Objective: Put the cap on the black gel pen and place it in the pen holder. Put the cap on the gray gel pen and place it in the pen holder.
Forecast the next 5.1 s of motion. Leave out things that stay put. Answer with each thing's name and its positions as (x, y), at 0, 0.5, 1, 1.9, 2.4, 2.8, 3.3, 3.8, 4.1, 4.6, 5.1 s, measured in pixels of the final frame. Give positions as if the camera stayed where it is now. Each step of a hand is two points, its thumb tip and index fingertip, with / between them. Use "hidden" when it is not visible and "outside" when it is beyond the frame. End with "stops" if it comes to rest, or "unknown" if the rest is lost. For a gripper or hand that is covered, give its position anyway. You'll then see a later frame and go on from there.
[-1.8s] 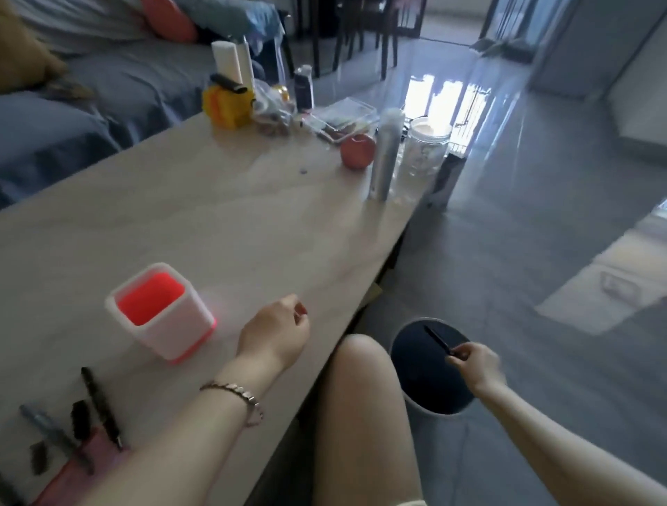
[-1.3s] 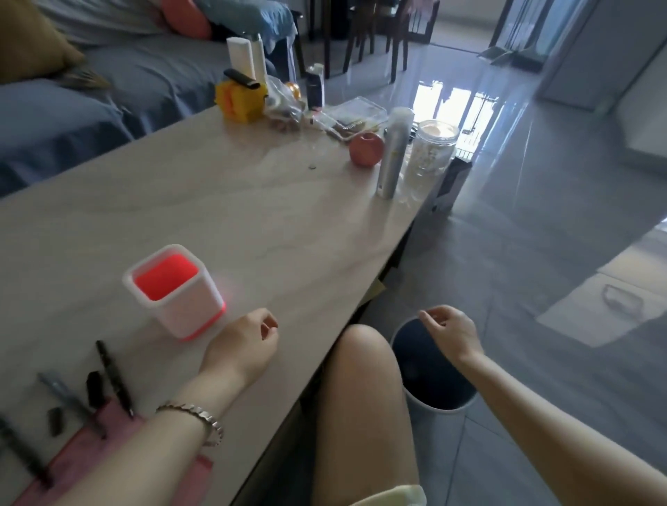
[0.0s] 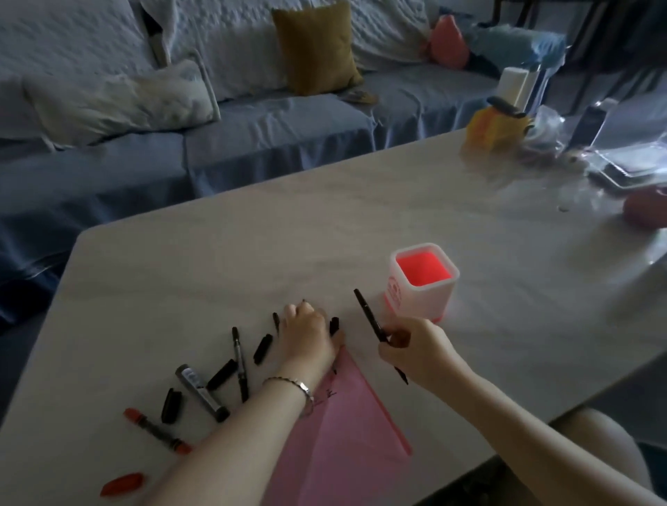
slim black pen: (380, 336) (388, 327) (331, 339) (317, 393) (328, 389) (440, 266) (390, 271) stops
black pen cap: (333, 327) (330, 332) (261, 383) (283, 411) (295, 404) (420, 271) hidden hidden hidden hidden hidden
gray gel pen: (318, 333) (318, 333) (318, 333) (318, 333) (318, 333) (318, 333) (318, 333) (318, 329) (319, 331) (351, 351) (325, 366)
small gray pen cap: (306, 339) (306, 339) (306, 339) (306, 339) (306, 339) (306, 339) (284, 354) (252, 375) (237, 396) (270, 412) (272, 414)
left hand: (341, 318)/(323, 327) (329, 335)/(333, 324) (274, 386)/(271, 372) (325, 412)/(323, 374) (334, 391)/(332, 393) (296, 334)/(301, 322) (307, 330)/(306, 330) (259, 373)/(259, 371) (244, 394)/(243, 388) (283, 414)/(279, 402) (284, 418)/(284, 401)
right hand: (381, 346)/(376, 346) (384, 342)/(385, 337) (327, 344)/(328, 330) (325, 400)/(326, 389) (322, 387)/(322, 401) (433, 264)/(429, 257) (421, 337)/(413, 323) (313, 337)/(315, 326) (318, 334)/(320, 331) (340, 360)/(345, 346) (314, 386)/(320, 366)

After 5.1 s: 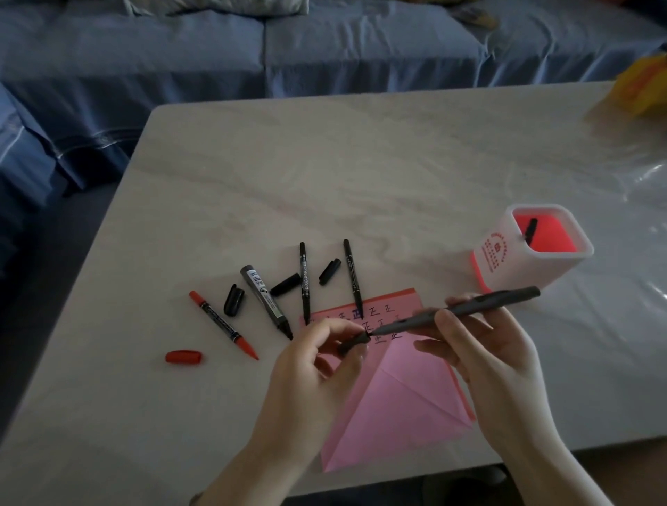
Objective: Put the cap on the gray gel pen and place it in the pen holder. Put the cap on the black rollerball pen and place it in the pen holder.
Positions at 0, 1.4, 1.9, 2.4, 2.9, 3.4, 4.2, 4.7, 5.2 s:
gray gel pen: (454, 311) (516, 302) (572, 241) (548, 246) stops
small gray pen cap: (353, 341) (434, 300) hidden hidden hidden hidden hidden hidden hidden
slim black pen: (353, 278) (353, 278) (353, 278) (353, 278) (353, 278) (462, 309) (435, 330) (413, 354) (411, 357)
black pen cap: (329, 271) (329, 271) (338, 265) (318, 283) (285, 331) (345, 341) (357, 347) (353, 369) (351, 369)
left hand: (364, 349)/(372, 333) (393, 319)/(392, 311) (329, 270)/(331, 263) (319, 279)/(320, 265) (303, 326)/(307, 317) (361, 341)/(369, 327) (375, 349)/(387, 331) (413, 374)/(403, 340) (399, 365)/(406, 360)
right hand: (456, 330)/(441, 308) (519, 292)/(530, 287) (567, 240)/(565, 236) (428, 311)/(419, 297) (353, 275)/(356, 267) (459, 317)/(452, 299) (434, 341)/(422, 321) (417, 379)/(398, 355) (406, 359)/(397, 362)

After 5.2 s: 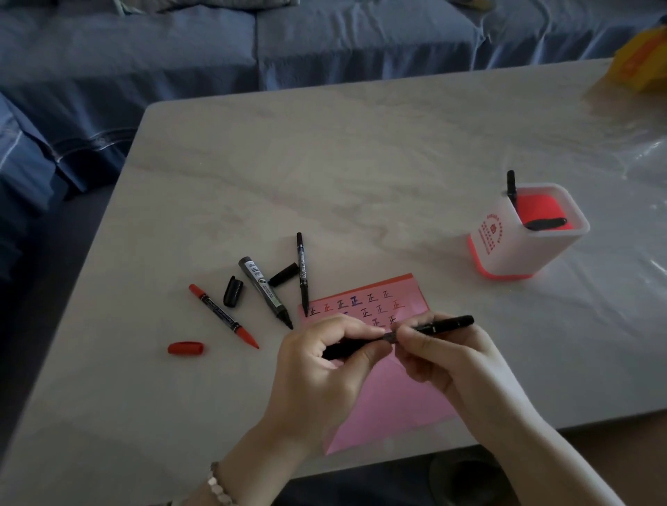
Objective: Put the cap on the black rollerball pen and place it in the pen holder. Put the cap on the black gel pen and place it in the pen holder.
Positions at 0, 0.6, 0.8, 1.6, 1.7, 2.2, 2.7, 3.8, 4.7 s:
slim black pen: (404, 335) (595, 249) (660, 213) hidden hidden hidden hidden hidden hidden
black pen cap: (345, 347) (522, 228) (607, 197) hidden hidden hidden hidden hidden hidden
slim black pen with silver label: (302, 273) (302, 273) (302, 273) (302, 273) (302, 273) (303, 271) (363, 250) (395, 310) (385, 337)
black pen cap: (283, 274) (283, 274) (283, 274) (283, 274) (285, 266) (222, 293) (260, 303) (326, 333) (335, 355)
left hand: (394, 344)/(400, 339) (428, 266)/(438, 262) (390, 278)/(405, 281) (286, 267)/(274, 253) (289, 263)/(283, 255) (234, 296)/(238, 286) (287, 305)/(289, 297) (348, 339)/(362, 324) (388, 351)/(388, 331)
right hand: (400, 337)/(391, 341) (566, 246)/(576, 247) (640, 213)/(635, 205) (422, 320)/(414, 310) (397, 320)/(385, 310) (297, 259)/(306, 243) (358, 247)/(352, 239) (418, 304)/(395, 292) (393, 334)/(369, 333)

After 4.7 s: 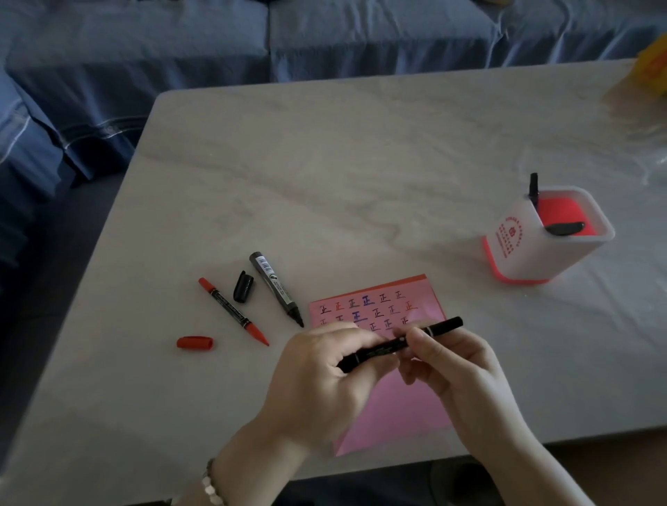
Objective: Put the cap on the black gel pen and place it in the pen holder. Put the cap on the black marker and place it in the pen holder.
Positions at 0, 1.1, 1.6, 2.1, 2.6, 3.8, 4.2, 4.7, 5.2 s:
slim black pen with silver label: (406, 341) (578, 229) stops
black whiteboard marker: (277, 289) (277, 289) (278, 287) (332, 299) (391, 294) (392, 315) (388, 324) (617, 233) (574, 217)
wide black marker cap: (243, 287) (243, 287) (243, 287) (247, 281) (286, 292) (330, 333) (324, 342) (531, 220) hidden
left hand: (408, 356)/(407, 335) (360, 315)/(377, 314) (224, 311)/(231, 310) (255, 277)/(247, 262) (290, 294)/(290, 288) (389, 340)/(379, 308) (382, 341)/(372, 324) (404, 281)/(405, 267) (377, 308)/(393, 306)
right hand: (418, 340)/(387, 336) (578, 263)/(589, 230) (280, 270)/(286, 252) (316, 290)/(314, 278) (377, 293)/(381, 280) (449, 328)/(434, 281) (441, 338)/(427, 293) (645, 239)/outside (575, 214)/(575, 195)

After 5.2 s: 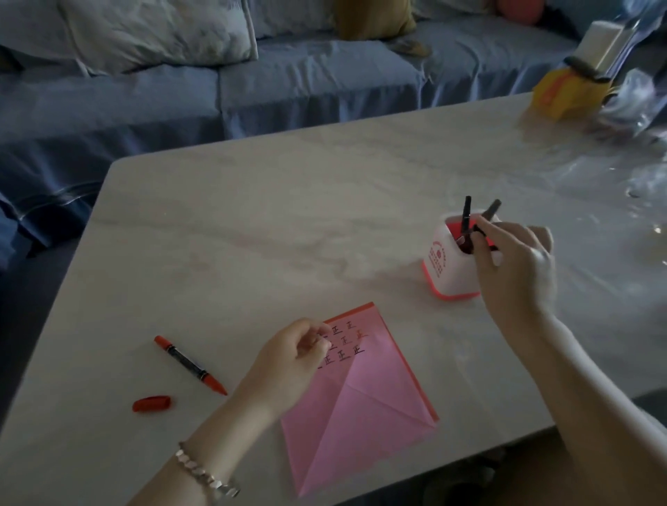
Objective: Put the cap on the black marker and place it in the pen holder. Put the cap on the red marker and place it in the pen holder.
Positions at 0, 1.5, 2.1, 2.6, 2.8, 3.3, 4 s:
red marker: (191, 365) (280, 304) (368, 314) (358, 345) (339, 353) (334, 357) (490, 248)
red marker cap: (151, 404) (186, 376) (286, 366) (285, 379) (285, 379) (279, 385) (428, 251)
left hand: (324, 341)/(336, 337) (204, 373)/(201, 363) (306, 372)/(304, 354) (310, 380)/(310, 358) (317, 378)/(319, 360) (333, 370)/(336, 363) (370, 305)/(375, 290)
right hand: (477, 235)/(477, 218) (268, 319)/(262, 313) (354, 335)/(361, 313) (362, 331)/(337, 338) (342, 352)/(327, 341) (325, 355)/(320, 372) (497, 241)/(508, 229)

